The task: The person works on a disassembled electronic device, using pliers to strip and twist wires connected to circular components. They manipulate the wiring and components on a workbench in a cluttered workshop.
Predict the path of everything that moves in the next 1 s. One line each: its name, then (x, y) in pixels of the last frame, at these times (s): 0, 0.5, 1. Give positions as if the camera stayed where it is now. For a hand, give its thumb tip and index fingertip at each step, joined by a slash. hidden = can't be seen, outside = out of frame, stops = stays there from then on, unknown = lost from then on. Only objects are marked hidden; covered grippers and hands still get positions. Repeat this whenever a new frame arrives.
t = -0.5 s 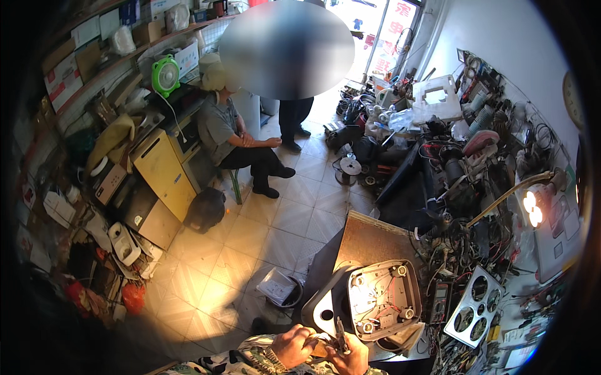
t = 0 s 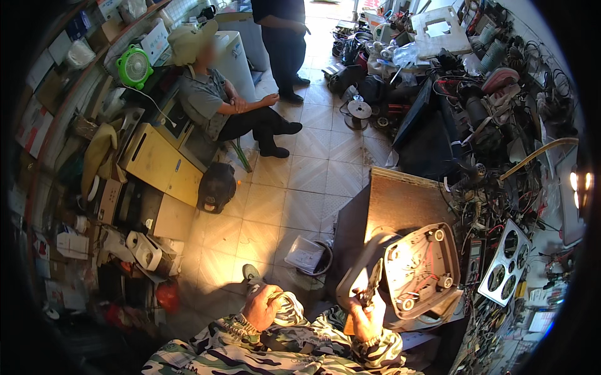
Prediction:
metal pliers: (371, 286) (314, 76) (341, 9)
coiled bundle of white wire: (270, 294) (219, 248) (256, 158)
left hand: (280, 299)/(278, 290) (215, 239)/(217, 234) (253, 149)/(254, 148)
right hand: (348, 299)/(355, 291) (299, 87)/(304, 98) (331, 12)/(338, 21)

